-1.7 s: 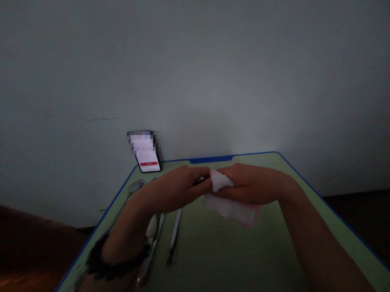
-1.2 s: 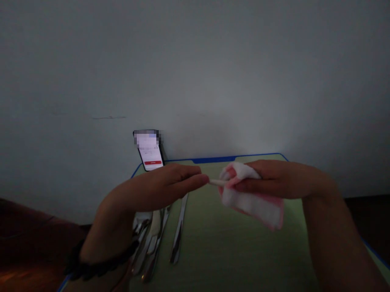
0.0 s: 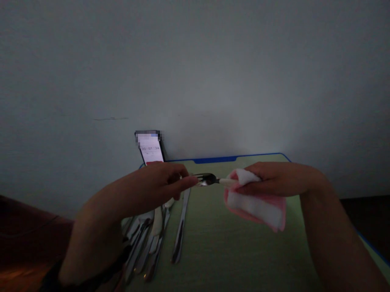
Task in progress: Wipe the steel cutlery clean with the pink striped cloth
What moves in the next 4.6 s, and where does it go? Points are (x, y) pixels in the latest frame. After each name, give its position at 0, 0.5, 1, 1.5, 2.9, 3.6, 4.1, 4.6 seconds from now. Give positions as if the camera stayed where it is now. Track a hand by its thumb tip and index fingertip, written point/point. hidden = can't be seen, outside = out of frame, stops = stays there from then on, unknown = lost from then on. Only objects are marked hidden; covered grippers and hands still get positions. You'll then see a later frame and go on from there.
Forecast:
pink and white striped cloth: (253, 203) (237, 200) (235, 193) (240, 194) (238, 185) (224, 182) (218, 181) (222, 178)
white-handled steel fork: (224, 181) (216, 178) (209, 176) hidden (290, 163) (292, 167) stops
white-handled steel fork: hidden hidden (173, 195) (173, 195) (173, 195) (173, 195) (173, 195) (182, 185)
left hand: (195, 183)/(184, 194) (219, 184)/(210, 197) (201, 175)/(194, 187) unknown
right hand: (242, 194)/(245, 199) (225, 190)/(225, 196) (221, 186)/(226, 191) (235, 193)/(235, 188) (290, 165)/(291, 162) (221, 198)/(218, 182) (214, 192)/(211, 181) (225, 179)/(223, 173)

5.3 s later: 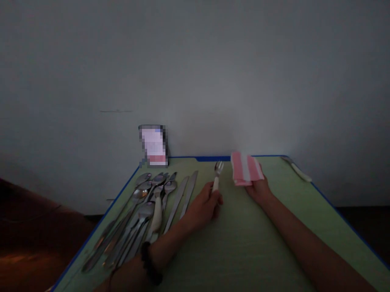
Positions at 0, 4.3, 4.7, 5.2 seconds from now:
pink and white striped cloth: (246, 169) (224, 178) (223, 173) (224, 174)
white-handled steel fork: (216, 180) (224, 187) (227, 191) (226, 181)
left hand: (220, 189)/(222, 191) (229, 199)/(229, 211) (230, 201)/(227, 218) (227, 198)/(226, 212)
right hand: (249, 167)/(248, 162) (226, 169)/(220, 173) (231, 163)/(223, 168) unknown

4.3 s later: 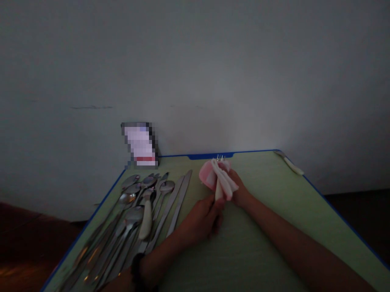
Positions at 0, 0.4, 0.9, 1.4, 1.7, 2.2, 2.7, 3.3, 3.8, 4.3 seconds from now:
pink and white striped cloth: (218, 178) (217, 172) (218, 173) (219, 173) (215, 177) (212, 177) (215, 175) (210, 183) (220, 170) (218, 172)
white-handled steel fork: (219, 187) (222, 191) (221, 180) (215, 179) (221, 190) (217, 196) (219, 197) (220, 191) (220, 187) (219, 192)
left hand: (224, 200)/(225, 211) (225, 202)/(222, 219) (222, 199)/(221, 213) (222, 196)/(221, 212) (226, 204)/(222, 229) (225, 203)/(222, 218) (226, 207)/(222, 221) (222, 202)/(217, 218) (220, 198)/(224, 208) (222, 199)/(222, 214)

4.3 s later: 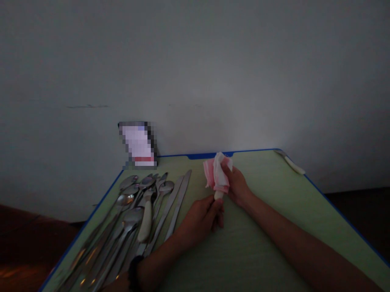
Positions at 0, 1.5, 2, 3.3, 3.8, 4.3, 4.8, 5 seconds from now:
pink and white striped cloth: (218, 172) (208, 180) (214, 176) (210, 180) (209, 181) (210, 181) stops
white-handled steel fork: (219, 193) (213, 174) (219, 194) (219, 202) stops
left hand: (222, 200)/(223, 216) (215, 192)/(217, 217) (226, 203)/(219, 223) (225, 212)/(225, 223) (226, 213)/(226, 224) (227, 213)/(226, 212) (226, 210)/(224, 212) (226, 209)/(223, 213)
right hand: (223, 163)/(219, 170) (212, 176)/(211, 188) (218, 171)/(215, 176) (212, 175)/(213, 183) (212, 175)/(213, 183) (214, 172)/(216, 183) (216, 170)/(216, 183) (218, 169)/(218, 183)

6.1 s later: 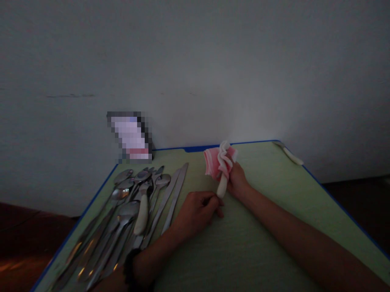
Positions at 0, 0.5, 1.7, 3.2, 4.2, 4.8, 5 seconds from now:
pink and white striped cloth: (221, 161) (223, 160) (224, 159) (223, 159) (209, 170) (214, 164) (212, 167)
white-handled steel fork: (224, 181) (225, 179) (225, 179) (225, 179) (213, 193) (214, 186) (209, 185)
left hand: (218, 199)/(224, 210) (223, 199)/(222, 200) (223, 197)/(222, 199) (221, 198)/(219, 199) (221, 196)/(219, 206) (220, 193)/(220, 199) (216, 190)/(216, 198)
right hand: (225, 154)/(221, 160) (225, 155)/(224, 159) (226, 154)/(225, 159) (226, 155)/(224, 160) (213, 165)/(210, 166) (220, 156)/(215, 164) (216, 162)/(213, 162)

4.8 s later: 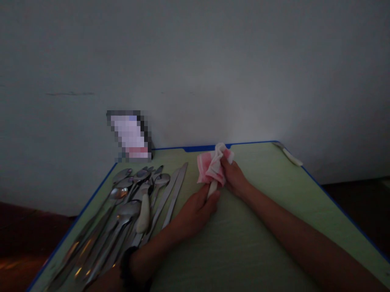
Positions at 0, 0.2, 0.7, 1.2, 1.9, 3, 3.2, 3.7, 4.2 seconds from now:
pink and white striped cloth: (214, 165) (212, 167) (228, 187) (230, 190) (217, 160) (216, 165) (213, 167) (213, 167) (219, 161)
white-handled steel fork: (213, 186) (209, 185) (214, 185) (212, 184) (219, 181) (218, 171) (221, 187) (221, 184) (223, 179)
left hand: (219, 193)/(220, 199) (215, 190)/(216, 199) (207, 184)/(207, 185) (205, 181)/(205, 184) (219, 195)/(215, 187) (218, 189)/(220, 193) (222, 197)/(222, 201) (223, 199)/(222, 212) (223, 199)/(226, 208)
right hand: (220, 156)/(215, 164) (216, 162)/(213, 163) (231, 188)/(228, 187) (225, 184)/(226, 187) (227, 152)/(224, 163) (224, 154)/(218, 162) (220, 155)/(217, 166) (222, 154)/(221, 169) (227, 151)/(222, 160)

